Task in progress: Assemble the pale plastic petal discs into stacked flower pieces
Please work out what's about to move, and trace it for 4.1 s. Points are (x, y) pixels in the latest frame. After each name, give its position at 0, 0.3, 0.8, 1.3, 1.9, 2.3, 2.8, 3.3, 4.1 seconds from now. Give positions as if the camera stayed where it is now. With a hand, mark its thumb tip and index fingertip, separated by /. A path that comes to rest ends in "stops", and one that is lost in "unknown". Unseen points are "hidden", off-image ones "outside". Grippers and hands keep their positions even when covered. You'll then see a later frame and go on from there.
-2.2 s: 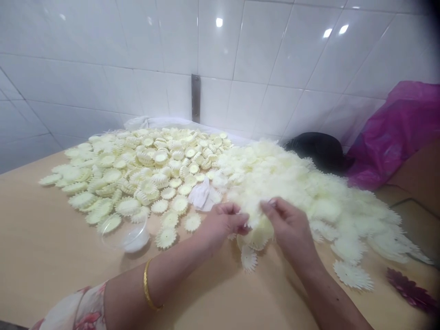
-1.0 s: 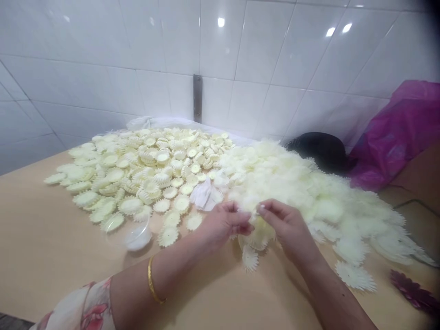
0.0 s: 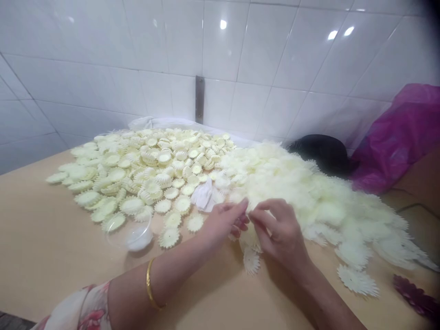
left hand: (248, 203)/(248, 219) (251, 211)/(242, 220) (252, 209)/(238, 220) (254, 211)/(240, 219) (252, 211)/(248, 221) (251, 218)/(245, 225) (253, 212)/(250, 214) (258, 213)/(253, 216) (244, 203)/(240, 210)
right hand: (258, 218)/(250, 220) (263, 213)/(258, 215) (250, 219)/(252, 218) (269, 204)/(269, 216) (256, 211)/(255, 221) (261, 206)/(256, 209) (254, 214)/(260, 226) (256, 210)/(274, 228) (278, 197)/(283, 212)

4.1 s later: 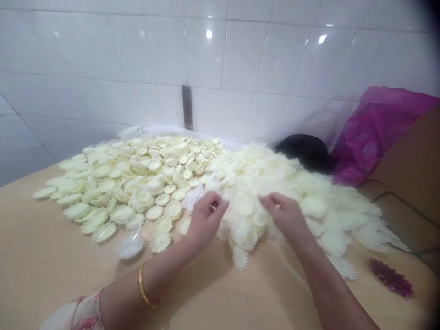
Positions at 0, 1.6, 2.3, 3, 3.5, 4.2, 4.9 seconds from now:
stack of pale petal discs: (184, 225) hidden (185, 230) (236, 215) (248, 212) (227, 209) (230, 219)
left hand: (229, 204)/(227, 210) (239, 197)/(238, 200) (187, 232)/(185, 229) (229, 206)/(224, 215) (246, 206)/(243, 216) (236, 206)/(236, 210) (239, 205)/(233, 216)
right hand: (260, 195)/(266, 209) (269, 195)/(272, 190) (249, 205)/(250, 200) (237, 213)/(233, 213) (248, 201)/(255, 219) (251, 206)/(246, 209) (236, 214)/(232, 211)

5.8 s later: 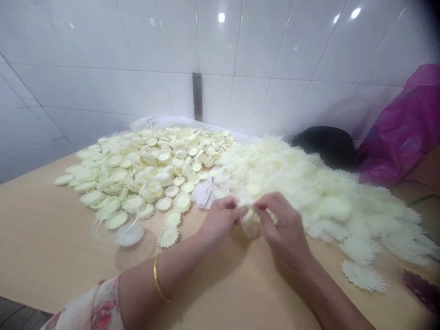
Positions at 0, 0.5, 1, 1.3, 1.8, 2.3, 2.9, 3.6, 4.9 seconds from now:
stack of pale petal discs: (248, 212) (250, 215) (245, 215) (247, 210) (247, 208) (248, 208) (251, 212) (213, 236) (253, 221)
left hand: (251, 208)/(240, 212) (254, 211)/(244, 212) (247, 200)/(254, 208) (246, 201)/(248, 204) (249, 201)/(239, 209) (250, 200)/(240, 206) (259, 211)/(245, 212) (230, 235)/(214, 227) (260, 215)/(243, 214)
right hand: (261, 208)/(256, 214) (258, 210)/(251, 208) (257, 212)/(252, 217) (259, 206)/(257, 212) (251, 208)/(251, 208) (255, 206)/(256, 212) (269, 195)/(273, 211) (266, 195)/(270, 208) (254, 205)/(258, 215)

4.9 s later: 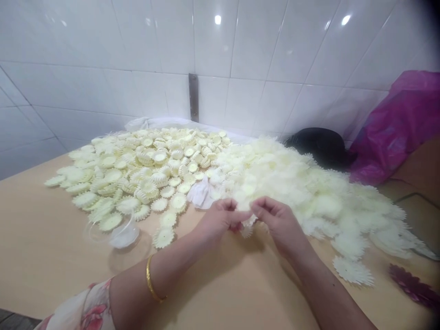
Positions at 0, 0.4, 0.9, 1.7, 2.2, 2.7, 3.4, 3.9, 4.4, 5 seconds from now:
stack of pale petal discs: (248, 220) (243, 215) (244, 217) (247, 211) (244, 209) (242, 207) (244, 213) (240, 214) (248, 209) (249, 215)
left hand: (254, 214)/(238, 214) (249, 212)/(241, 213) (251, 209)/(237, 214) (255, 219)/(245, 213) (250, 208)/(240, 213) (248, 207)/(244, 211) (247, 204)/(245, 215) (245, 198)/(240, 213) (249, 204)/(242, 210) (250, 205)/(242, 218)
right hand: (249, 204)/(253, 214) (270, 196)/(266, 193) (247, 207)/(243, 210) (256, 200)/(260, 216) (279, 189)/(279, 204) (272, 192)/(273, 204) (267, 195)/(262, 201) (251, 206)/(250, 215) (260, 199)/(259, 212) (253, 201)/(254, 213)

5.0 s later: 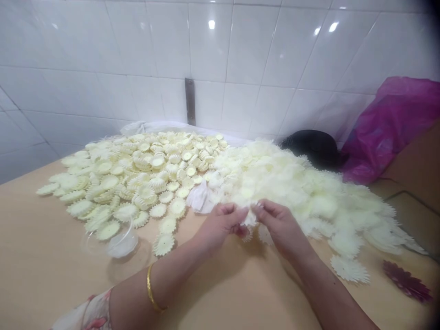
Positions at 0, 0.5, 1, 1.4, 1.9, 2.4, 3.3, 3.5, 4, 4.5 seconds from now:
stack of pale petal discs: (249, 218) (244, 218) (235, 222) (245, 214) (242, 214) (240, 215) (246, 220) (247, 228) (247, 214) (246, 210)
left hand: (250, 208)/(242, 221) (246, 211)/(239, 217) (246, 208)/(237, 216) (248, 205)/(237, 217) (245, 207)/(238, 218) (243, 204)/(229, 218) (250, 215)/(240, 226) (258, 227)/(254, 214) (248, 214)/(245, 216) (247, 210)/(242, 216)
right hand: (253, 204)/(254, 216) (266, 200)/(262, 191) (240, 219)/(240, 211) (254, 204)/(256, 215) (276, 191)/(273, 202) (269, 198)/(268, 206) (285, 189)/(286, 202) (277, 191)/(275, 203) (265, 202)/(255, 195) (253, 208)/(255, 210)

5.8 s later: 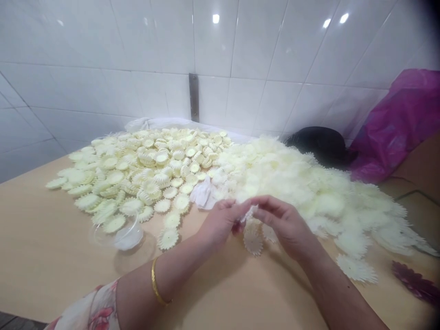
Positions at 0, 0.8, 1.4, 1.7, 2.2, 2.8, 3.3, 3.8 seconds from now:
left hand: (254, 202)/(241, 216) (265, 223)/(247, 221) (254, 208)/(246, 217) (256, 208)/(243, 217) (266, 220)/(238, 222) (251, 208)/(245, 215) (256, 212)/(246, 213) (231, 195)/(229, 203)
right hand: (253, 211)/(248, 205) (280, 188)/(279, 204) (263, 200)/(261, 208) (260, 201)/(257, 211) (256, 206)/(257, 217) (278, 191)/(283, 209) (256, 205)/(255, 209) (253, 212)/(249, 208)

